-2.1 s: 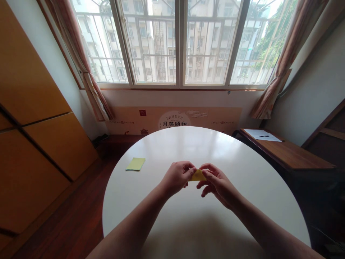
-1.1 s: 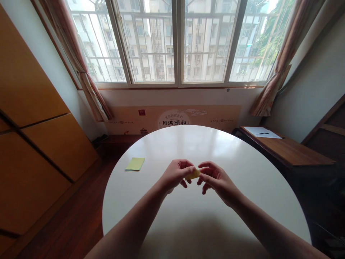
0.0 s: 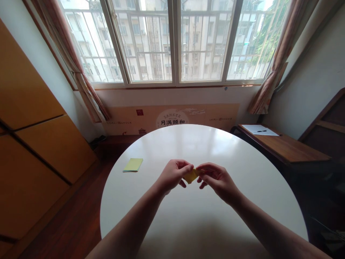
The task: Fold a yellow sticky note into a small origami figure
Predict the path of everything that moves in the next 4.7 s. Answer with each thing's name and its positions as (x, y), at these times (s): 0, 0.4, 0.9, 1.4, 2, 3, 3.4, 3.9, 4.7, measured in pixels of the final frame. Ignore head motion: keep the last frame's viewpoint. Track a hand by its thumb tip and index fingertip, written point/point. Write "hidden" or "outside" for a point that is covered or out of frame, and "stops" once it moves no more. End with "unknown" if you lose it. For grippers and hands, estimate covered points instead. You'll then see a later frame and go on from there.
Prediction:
folded yellow sticky note: (191, 176) (192, 177) (196, 174) (200, 182) (198, 176) (199, 173) (199, 171) (199, 171) (194, 177)
right hand: (200, 176)/(197, 170) (201, 174)/(198, 169) (201, 168)/(198, 167) (199, 171)/(196, 179) (197, 172)/(194, 177) (199, 170)/(196, 175) (200, 169)/(197, 175) (201, 169)/(197, 171) (199, 173)/(196, 163)

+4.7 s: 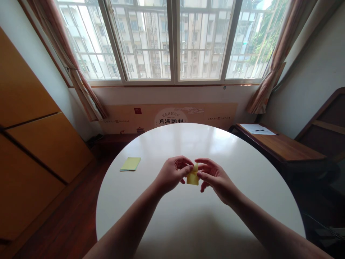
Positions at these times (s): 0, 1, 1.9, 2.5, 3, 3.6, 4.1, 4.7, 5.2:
left hand: (195, 167)/(194, 168) (192, 167)/(192, 172) (193, 168)/(191, 171) (193, 169)/(193, 172) (193, 170)/(192, 175) (194, 170)/(193, 172) (194, 169)/(192, 175) stops
right hand: (198, 172)/(195, 162) (197, 174)/(196, 174) (198, 176)/(196, 171) (195, 175)/(193, 174) (196, 177)/(195, 174) (196, 175)/(195, 172) (197, 176)/(196, 174) stops

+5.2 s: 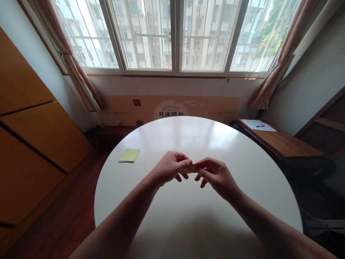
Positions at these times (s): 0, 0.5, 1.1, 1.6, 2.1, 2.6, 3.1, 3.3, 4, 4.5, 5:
folded yellow sticky note: (189, 169) (190, 169) (189, 169) (192, 172) (189, 165) (189, 161) (192, 165) (192, 165) (191, 164) (190, 163) (190, 169)
left hand: (194, 162)/(193, 168) (194, 162)/(193, 168) (193, 161)/(193, 167) (194, 165)/(195, 170) (191, 158)/(190, 163) (189, 153)/(187, 160) (194, 161)/(194, 163) (194, 160)/(193, 163) (192, 157)/(190, 162) (189, 158)/(188, 161) (188, 163)/(189, 164)
right hand: (196, 170)/(195, 170) (196, 170)/(195, 168) (196, 169)/(195, 167) (194, 166)/(196, 170) (197, 165)/(198, 170) (204, 157)/(201, 160) (198, 163)/(201, 172) (197, 164)/(199, 172) (199, 165)/(200, 169) (199, 165)/(200, 168) (194, 167)/(195, 170)

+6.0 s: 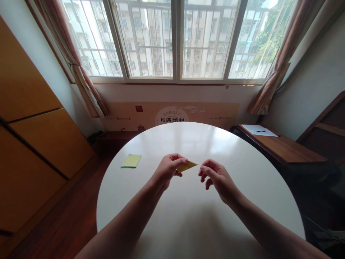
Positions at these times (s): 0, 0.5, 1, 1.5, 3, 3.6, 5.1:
folded yellow sticky note: (187, 166) (194, 164) (198, 162) (197, 167) (194, 174) stops
left hand: (190, 159)/(185, 164) (190, 156)/(192, 156) (200, 164)/(202, 171) (194, 171)/(196, 176) (198, 165)/(193, 176) (195, 165)/(194, 171) (198, 167)/(197, 172)
right hand: (200, 166)/(202, 172) (202, 167)/(203, 168) (202, 171)/(202, 173) (200, 168)/(200, 162) (200, 178)/(197, 180) (202, 172)/(199, 172) (199, 172)/(198, 170)

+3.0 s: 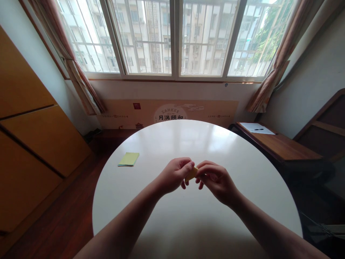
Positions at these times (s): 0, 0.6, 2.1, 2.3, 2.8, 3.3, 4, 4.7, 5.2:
left hand: (197, 164)/(192, 175) (194, 164)/(193, 170) (196, 166)/(195, 171) (196, 166)/(195, 171) (195, 165)/(196, 172) (196, 166)/(195, 171) (195, 167)/(194, 171) (195, 168)/(194, 171) (196, 171)/(197, 175)
right hand: (199, 177)/(196, 180) (201, 171)/(198, 171) (198, 171)/(196, 169) (198, 171)/(196, 169) (199, 171)/(196, 168) (198, 171)/(196, 169) (198, 172)/(194, 169) (198, 171)/(195, 168) (196, 172)/(198, 175)

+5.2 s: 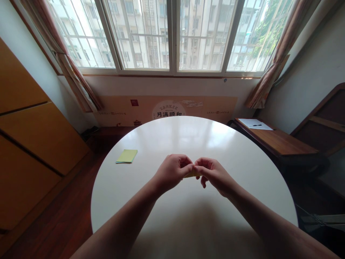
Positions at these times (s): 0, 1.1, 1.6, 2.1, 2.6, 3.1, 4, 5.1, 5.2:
folded yellow sticky note: (192, 173) (190, 165) (193, 167) (193, 163) (193, 163) (195, 169) (195, 177) (194, 164) (195, 165)
left hand: (193, 167)/(194, 171) (191, 159)/(190, 163) (193, 162)/(193, 167) (191, 158)/(192, 163) (190, 159)/(189, 162) (192, 165)/(193, 167) (194, 173)/(196, 175) (191, 162)/(191, 164) (192, 164)/(192, 166)
right hand: (193, 168)/(195, 171) (196, 161)/(193, 163) (197, 162)/(197, 167) (200, 159)/(201, 163) (200, 160)/(200, 163) (195, 166)/(196, 168) (200, 176)/(201, 177) (195, 163)/(194, 166) (195, 164)/(194, 163)

